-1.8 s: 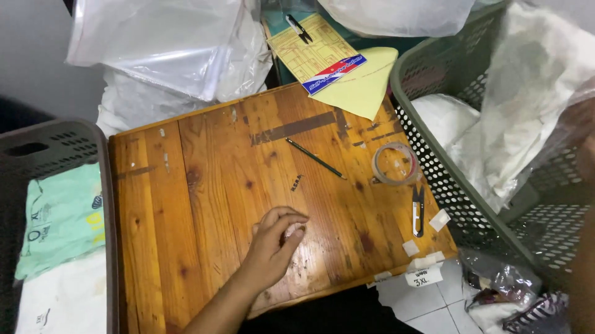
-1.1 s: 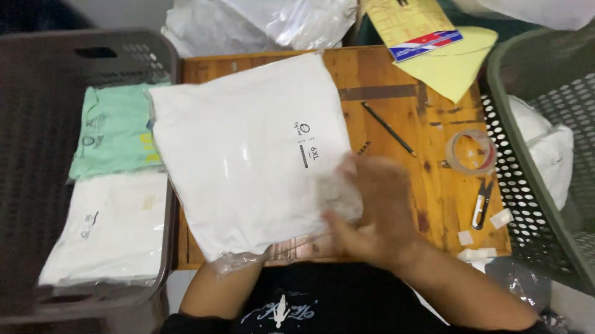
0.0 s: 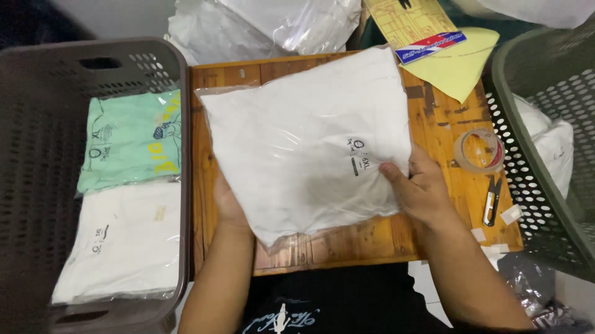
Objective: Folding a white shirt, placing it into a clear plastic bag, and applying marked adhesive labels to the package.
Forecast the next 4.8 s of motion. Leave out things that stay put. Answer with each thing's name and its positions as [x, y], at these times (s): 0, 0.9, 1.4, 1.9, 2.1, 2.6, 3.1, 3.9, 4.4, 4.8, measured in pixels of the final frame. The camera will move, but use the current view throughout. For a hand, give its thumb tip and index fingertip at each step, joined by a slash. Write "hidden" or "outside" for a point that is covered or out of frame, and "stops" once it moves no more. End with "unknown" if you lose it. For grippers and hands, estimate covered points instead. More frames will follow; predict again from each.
white 6XL T-shirt: [311, 147] [332, 158] [333, 164] [332, 175] [332, 172] [325, 173] [324, 172] [334, 143] [272, 133] [266, 161]
clear plastic bag: [310, 150] [332, 161] [333, 166] [332, 177] [333, 174] [325, 174] [324, 174] [338, 145] [276, 132] [271, 160]
dark green pencil: hidden hidden [398, 124] [397, 126] [397, 126] [395, 126] [408, 128] [477, 133] [487, 127] [485, 135]
left hand: [200, 168]/[258, 133] [307, 215]/[292, 186] [310, 210]/[302, 174] [322, 218]/[304, 180] [286, 197]/[281, 178] [256, 184]/[257, 167] [331, 248]/[335, 212] [309, 164]/[314, 155] [248, 167]/[248, 149] [222, 183]/[230, 168]
right hand: [387, 167]/[386, 144] [365, 112]/[357, 97] [407, 139]/[418, 121] [362, 216]/[368, 164] [380, 190]/[389, 161] [411, 155]/[413, 144] [413, 146]/[413, 129] [483, 158]/[490, 144] [481, 147]/[492, 136] [384, 153]/[397, 137]

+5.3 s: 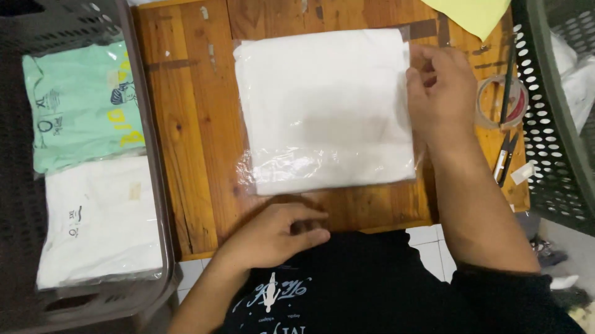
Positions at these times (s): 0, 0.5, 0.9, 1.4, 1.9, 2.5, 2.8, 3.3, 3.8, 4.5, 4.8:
white 6XL T-shirt: [325, 111] [329, 112] [329, 112] [329, 112] [329, 112] [329, 112] [329, 112] [329, 112] [332, 115] [307, 125] [353, 97]
clear plastic bag: [325, 113] [329, 112] [330, 112] [336, 141] [336, 145] [335, 161] [335, 161] [330, 157] [336, 146] [315, 164] [376, 113]
left hand: [324, 227]/[328, 208] [261, 167]/[256, 155] [255, 179]/[253, 175] [255, 252]/[261, 227] [320, 240]/[318, 208] [333, 200]/[336, 189] [332, 201]/[337, 187] [337, 197]/[343, 193] [280, 126]/[250, 105] [229, 108]/[237, 91] [215, 101]/[223, 85]
right hand: [408, 76]/[411, 53] [383, 148]/[384, 136] [394, 153]/[394, 149] [416, 233]/[413, 222] [355, 232]/[349, 222] [344, 255]/[329, 246] [341, 227]/[327, 200] [337, 242]/[327, 221] [325, 200]/[325, 163] [332, 172]/[337, 127] [402, 149]/[397, 131]

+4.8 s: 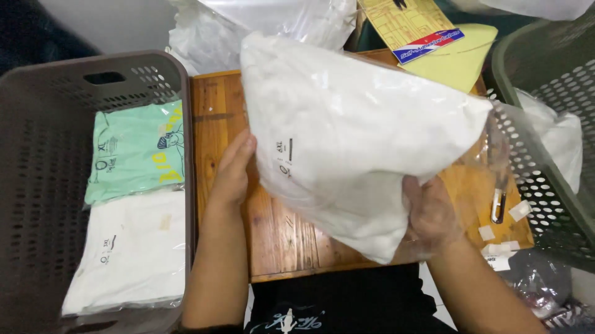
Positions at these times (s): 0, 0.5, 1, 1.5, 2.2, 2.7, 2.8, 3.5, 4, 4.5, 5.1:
white 6XL T-shirt: [358, 139] [340, 177] [351, 176] [371, 168] [358, 176] [357, 172] [358, 171] [341, 156] [333, 146] [327, 153] [339, 163]
clear plastic bag: [377, 148] [325, 169] [200, 116] [352, 122] outside [592, 127] [575, 129] hidden hidden hidden hidden
left hand: [249, 139]/[256, 129] [240, 118]/[248, 124] [44, 213]/[58, 168] [316, 166]/[319, 161] [322, 189]/[311, 160] [292, 177]/[286, 177] [294, 177]/[288, 178] [262, 153]/[267, 144] [262, 163]/[265, 156] [298, 206]/[288, 188] [259, 167]/[262, 153]
right hand: [402, 182]/[397, 168] [378, 178]/[381, 171] [389, 183]/[405, 176] [373, 200]/[389, 150] outside [594, 164]/[583, 181] [490, 167]/[495, 150] [355, 217]/[365, 181] [352, 201]/[357, 171] [345, 222]/[349, 166] [372, 246]/[357, 199]

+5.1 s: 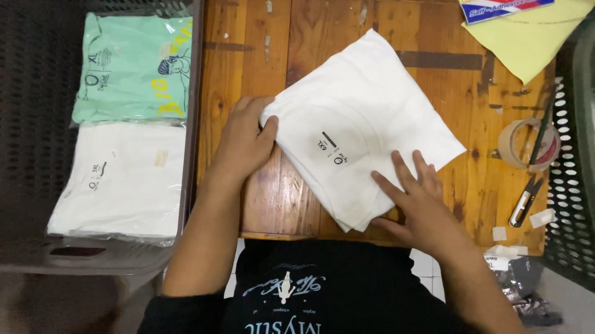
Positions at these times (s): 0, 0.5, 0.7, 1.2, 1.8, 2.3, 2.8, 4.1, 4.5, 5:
white 6XL T-shirt: [363, 130] [351, 145] [350, 147] [353, 146] [350, 147] [352, 150] [353, 147] [358, 144] stops
left hand: [271, 117]/[276, 101] [290, 232]/[285, 186] [268, 200]/[282, 182] [286, 148]/[284, 142] [313, 197]/[322, 180] [321, 159]/[332, 151] [320, 155]/[326, 143] [298, 183]/[300, 160] [295, 198]/[281, 164] [269, 187]/[273, 170]
right hand: [375, 225]/[371, 174] [417, 210]/[399, 183] [402, 230]/[400, 188] [397, 216]/[401, 171] [409, 188]/[395, 172] [374, 205]/[379, 153] [355, 196]/[367, 156] [425, 181]/[430, 157] [394, 203]/[419, 167] [416, 199]/[415, 187]

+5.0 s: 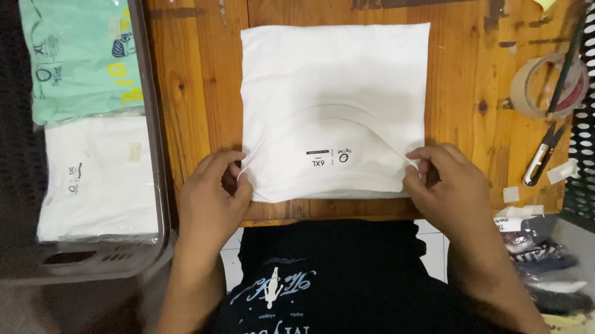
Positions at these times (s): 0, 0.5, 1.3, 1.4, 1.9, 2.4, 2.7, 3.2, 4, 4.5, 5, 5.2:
white 6XL T-shirt: [335, 113] [333, 109] [328, 109] [327, 108] [318, 108] [316, 110] [317, 110] [319, 110] [328, 110] stops
left hand: [243, 177]/[245, 157] [248, 173]/[246, 159] [246, 161]/[253, 150] [245, 158]/[253, 145] [298, 184]/[303, 172] [298, 185]/[300, 178] [296, 184]/[298, 181] [298, 184]/[298, 182] [281, 115]/[280, 124] [271, 92]/[280, 95] [259, 129]/[274, 118] [234, 137]/[253, 133]
right hand: [413, 170]/[411, 156] [412, 169]/[411, 159] [345, 148]/[344, 125] [335, 140]/[334, 119] [332, 187]/[328, 169] [329, 187]/[323, 176] [329, 186]/[326, 177] [330, 185]/[328, 184] [383, 108]/[377, 107] [387, 92]/[375, 89] stops

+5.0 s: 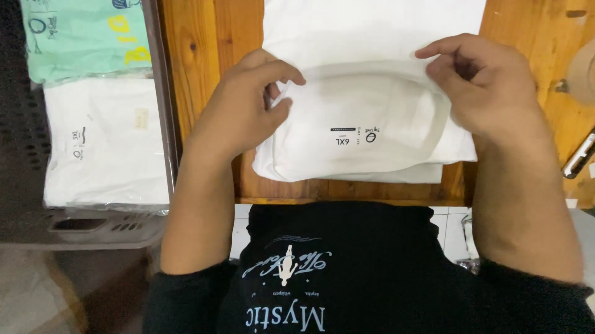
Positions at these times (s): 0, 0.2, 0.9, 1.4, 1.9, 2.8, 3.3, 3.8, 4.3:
white 6XL T-shirt: [370, 79] [366, 81] [365, 77] [364, 79] [364, 84] [366, 86] [365, 85] [363, 121] [375, 108]
left hand: [285, 99]/[303, 88] [256, 108]/[278, 103] [259, 138]/[278, 109] [284, 192]/[276, 146] [262, 132]/[267, 128] [291, 51]/[263, 9] [309, 88]/[314, 67] [298, 123]/[314, 118] [306, 47]/[310, 28]
right hand: [434, 61]/[421, 61] [434, 61]/[419, 59] [424, 90]/[416, 63] [436, 191]/[433, 133] [467, 131]/[462, 119] [472, 30]/[469, 19] [464, 47]/[471, 25] [468, 99]/[471, 82] [541, 29]/outside

